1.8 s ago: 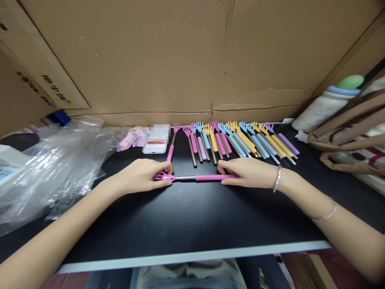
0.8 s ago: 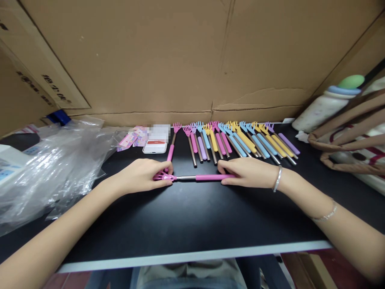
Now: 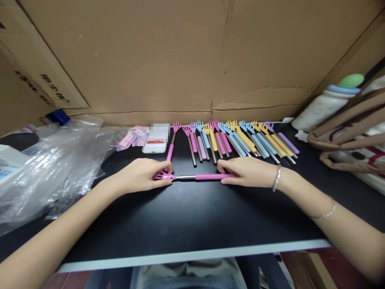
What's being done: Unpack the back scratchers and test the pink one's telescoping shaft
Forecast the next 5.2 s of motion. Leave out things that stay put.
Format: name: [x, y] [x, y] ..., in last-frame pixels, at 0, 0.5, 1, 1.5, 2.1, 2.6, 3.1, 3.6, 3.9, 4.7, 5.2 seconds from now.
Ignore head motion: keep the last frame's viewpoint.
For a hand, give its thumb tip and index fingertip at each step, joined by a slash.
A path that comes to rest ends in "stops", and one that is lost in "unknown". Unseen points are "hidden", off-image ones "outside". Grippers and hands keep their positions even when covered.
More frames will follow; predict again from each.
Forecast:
pink telescoping back scratcher: [196, 177] [195, 177] [195, 177] [195, 177] [195, 178] [195, 179] [192, 163] [184, 171] [186, 180] [192, 180] [191, 178]
left hand: [171, 180]/[167, 176] [171, 180]/[167, 176] [171, 180]/[167, 176] [171, 180]/[167, 176] [170, 180]/[167, 176] [169, 183]/[167, 178] [166, 167]/[166, 165] [178, 173]/[176, 171] [187, 181]/[181, 181] [187, 182]/[180, 185] [187, 181]/[178, 181]
right hand: [223, 181]/[227, 176] [223, 181]/[227, 176] [223, 181]/[227, 176] [223, 181]/[227, 176] [223, 181]/[228, 176] [222, 181]/[227, 178] [215, 166]/[214, 163] [206, 174]/[205, 168] [201, 180]/[202, 177] [200, 180]/[198, 179] [203, 176]/[194, 174]

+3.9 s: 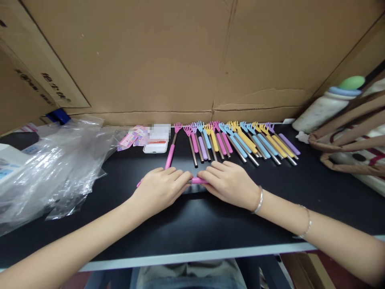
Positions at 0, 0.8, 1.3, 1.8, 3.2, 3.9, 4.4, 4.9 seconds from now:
pink telescoping back scratcher: [188, 181] [194, 181] [192, 179] [193, 174] [194, 168] stops
left hand: [188, 181]/[182, 182] [189, 182]/[181, 185] [188, 181]/[179, 181] [190, 177]/[177, 179] [181, 171]/[171, 173] [179, 169]/[173, 167] stops
right hand: [202, 180]/[203, 178] [202, 180]/[199, 180] [204, 177]/[195, 174] [200, 174]/[200, 170] [208, 168]/[208, 164] stops

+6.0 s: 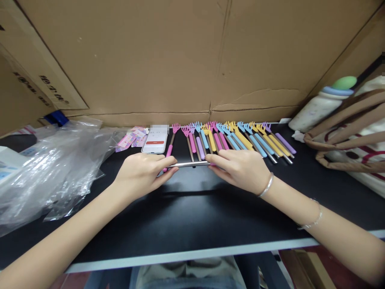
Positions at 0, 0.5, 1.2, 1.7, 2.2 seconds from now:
right hand: [210, 164]/[211, 160] [210, 164]/[211, 161] [211, 167]/[215, 165] stops

